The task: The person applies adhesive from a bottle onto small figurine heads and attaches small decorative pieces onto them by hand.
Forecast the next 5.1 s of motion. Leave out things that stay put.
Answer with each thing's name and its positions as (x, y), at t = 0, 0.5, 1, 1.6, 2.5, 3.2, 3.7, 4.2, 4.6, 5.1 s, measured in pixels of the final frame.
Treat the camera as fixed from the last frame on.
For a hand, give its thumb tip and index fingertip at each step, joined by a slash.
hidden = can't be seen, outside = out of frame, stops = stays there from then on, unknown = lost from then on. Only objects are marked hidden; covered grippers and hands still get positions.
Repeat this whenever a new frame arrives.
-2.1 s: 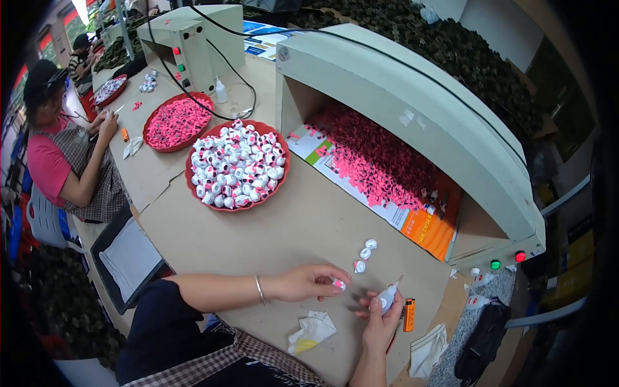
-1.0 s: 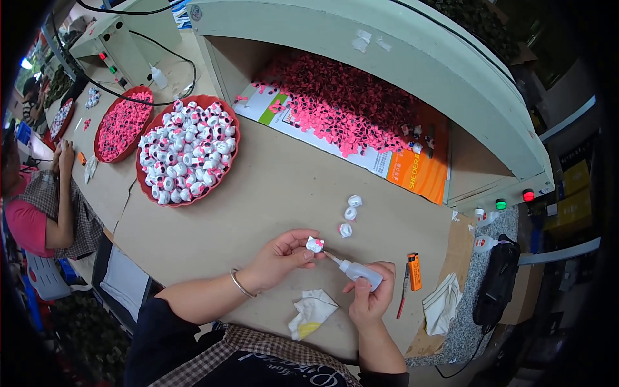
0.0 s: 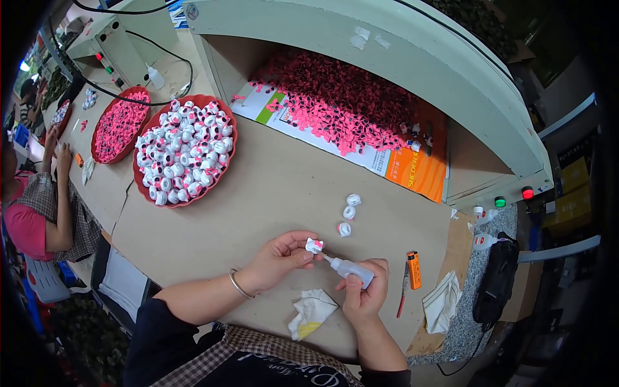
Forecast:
small translucent glue bottle: (353, 272) (355, 275) (357, 273) (352, 275) (386, 149) (375, 250) (371, 279) (354, 274) (349, 274) (347, 268)
white figurine head with pink bow: (313, 246) (313, 245) (316, 247) (315, 248) (317, 248) (319, 255) (323, 261) (325, 264) (323, 262) (322, 258)
tiny pink and black decorative piece: hidden hidden hidden hidden hidden (343, 250) (344, 265) (328, 269) (326, 266) (326, 262)
left hand: (308, 255)/(318, 237) (307, 255)/(316, 236) (310, 257)/(318, 237) (310, 259)/(319, 239) (314, 258)/(321, 239) (313, 264)/(323, 246) (318, 273)/(328, 254) (317, 274)/(329, 255) (314, 269)/(327, 255) (316, 267)/(329, 252)
right hand: (354, 274)/(359, 266) (354, 276)/(361, 268) (357, 275)/(362, 267) (352, 276)/(358, 269) (388, 150)/(393, 145) (354, 247)/(355, 245) (351, 270)/(353, 264) (331, 271)/(333, 268) (326, 271)/(329, 262) (326, 268)/(330, 259)

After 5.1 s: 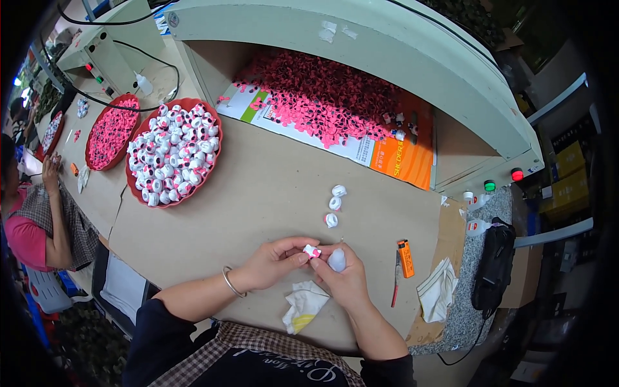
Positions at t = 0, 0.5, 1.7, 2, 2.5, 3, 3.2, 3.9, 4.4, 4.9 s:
small translucent glue bottle: (337, 259) (337, 235) (347, 260) (348, 263) (354, 265) (350, 270) stops
white figurine head with pink bow: (311, 251) hidden (293, 259) (293, 260) (286, 250) stops
white figurine head with pink bow: (331, 220) (321, 230) (316, 256) (310, 255) (305, 244) stops
left hand: (305, 259)/(317, 244) (286, 231)/(296, 233) (309, 263)/(320, 248) (310, 263)/(319, 246) (301, 252)/(310, 235) stops
right hand: (316, 260)/(320, 251) (324, 238)/(329, 224) (336, 266)/(346, 241) (339, 268)/(350, 245) (352, 270)/(359, 257) (349, 273)/(356, 262) stops

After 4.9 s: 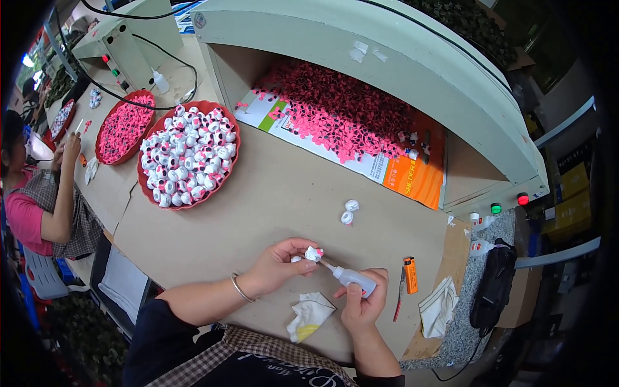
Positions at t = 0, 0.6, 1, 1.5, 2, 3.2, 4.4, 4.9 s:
small translucent glue bottle: (355, 281) (354, 280) (354, 281) (369, 272) (409, 167) (369, 272) (366, 277) (375, 281)
white figurine head with pink bow: (296, 259) (297, 259) (297, 260) (298, 259) (297, 258) (311, 278) (300, 272) (299, 268)
white figurine head with pink bow: (313, 253) (314, 254) (314, 255) (314, 254) (315, 253) (331, 277) (319, 272) (319, 266)
left hand: (310, 264)/(316, 247) (311, 266)/(317, 249) (312, 267)/(318, 249) (313, 265)/(319, 248) (313, 261)/(320, 247) (323, 285)/(338, 269) (315, 280)/(325, 261) (315, 278)/(324, 259)
right hand: (353, 284)/(359, 275) (352, 283)/(357, 275) (352, 284)/(357, 276) (368, 276)/(373, 268) (403, 167)/(405, 160) (348, 263)/(355, 258) (342, 275)/(346, 269) (350, 275)/(352, 270)

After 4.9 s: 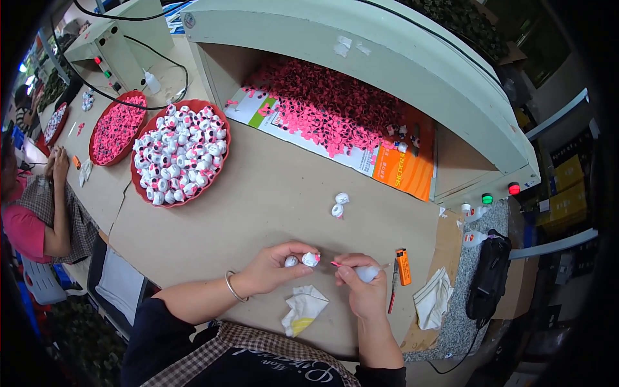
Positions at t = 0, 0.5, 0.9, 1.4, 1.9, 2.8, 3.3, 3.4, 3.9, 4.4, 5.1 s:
small translucent glue bottle: (368, 273) (345, 275) (344, 276) (343, 276) (339, 276) (340, 271) (337, 267) (335, 266) (353, 264) (351, 212) (395, 267)
white figurine head with pink bow: (310, 259) (312, 264) (316, 265) (315, 265) (314, 265) (313, 262) (313, 258) (311, 257) (266, 199) hidden hidden
white figurine head with pink bow: (338, 210) (338, 210) (338, 210) (338, 210) (338, 210) (338, 210) (338, 210) (338, 210) (338, 210) (334, 207) (303, 247)
tiny pink and black decorative piece: (335, 263) (315, 270) (316, 271) (317, 269) (317, 268) (317, 265) (317, 261) (315, 260) hidden hidden hidden
left hand: (308, 271)/(316, 252) (309, 275)/(317, 257) (310, 276)/(322, 258) (309, 276)/(322, 260) (305, 271)/(319, 256) (308, 267)/(320, 253) (307, 263)/(317, 251) (306, 261)/(317, 248) (253, 204)/(267, 194) (228, 195)/(242, 188) (306, 253)/(320, 238)
right hand: (342, 268)/(343, 262) (320, 274)/(322, 272) (321, 275)/(326, 274) (321, 273)/(327, 262) (316, 274)/(322, 264) (317, 269)/(322, 259) (315, 265)/(320, 259) (314, 264)/(320, 258) (331, 259)/(339, 243) (343, 214)/(353, 204) (373, 270)/(382, 252)

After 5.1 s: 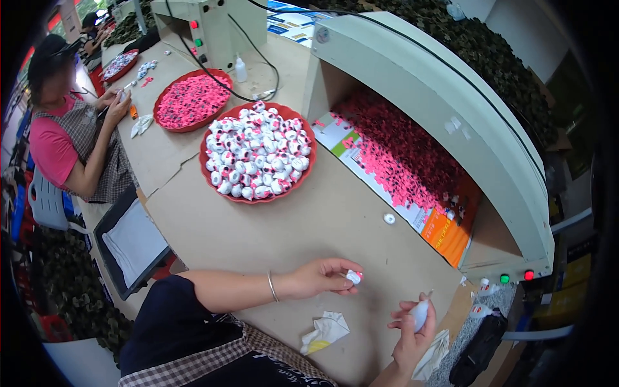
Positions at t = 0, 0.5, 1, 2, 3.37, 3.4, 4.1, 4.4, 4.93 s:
small translucent glue bottle: (419, 314) (384, 307) (382, 308) (378, 308) (374, 307) (374, 308) (422, 300) (417, 223) (373, 300)
white figurine head with pink bow: (354, 277) (355, 273) (354, 274) hidden (352, 278) (353, 278) (351, 278) (351, 278) (358, 290)
right hand: (401, 312)/(412, 299) (379, 309)/(387, 301) (381, 310)/(387, 304) (377, 309)/(384, 303) (374, 309)/(380, 302) (373, 309)/(380, 303) (409, 286)/(416, 281) (419, 224)/(425, 221) (361, 290)/(365, 284)

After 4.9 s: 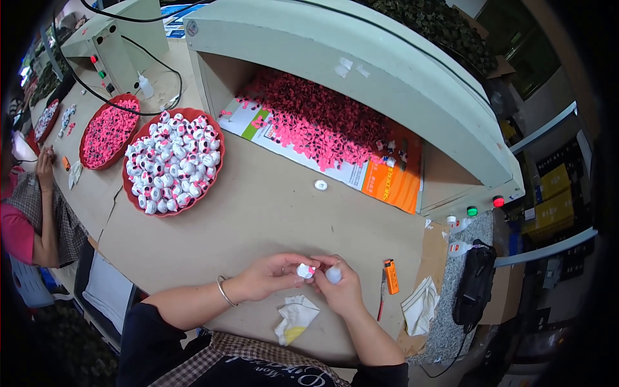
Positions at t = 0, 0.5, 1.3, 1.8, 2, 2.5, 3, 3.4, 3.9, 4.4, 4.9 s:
small translucent glue bottle: (334, 275) (343, 284) (330, 279) (328, 276) (338, 277) (320, 189) (337, 269) (338, 281) stops
white figurine head with pink bow: (306, 271) (303, 265) (302, 266) (304, 267) (289, 242) hidden hidden hidden hidden hidden hidden
white figurine head with pink bow: (320, 185) (320, 185) (320, 185) (320, 185) (320, 185) (309, 220) (296, 256) stops
left hand: (299, 277)/(312, 261) (299, 276)/(308, 258) (295, 274)/(307, 259) (297, 273)/(308, 260) (279, 249)/(287, 233) (252, 217)/(260, 205) (290, 263)/(301, 248) (290, 261)/(299, 243) (290, 262)/(298, 245) stops
right hand: (317, 268)/(319, 260) (320, 278)/(321, 273) (306, 274)/(309, 267) (307, 275)/(310, 268) (318, 272)/(320, 263) (323, 188)/(328, 180) (324, 273)/(330, 256) (331, 286)/(340, 272) stops

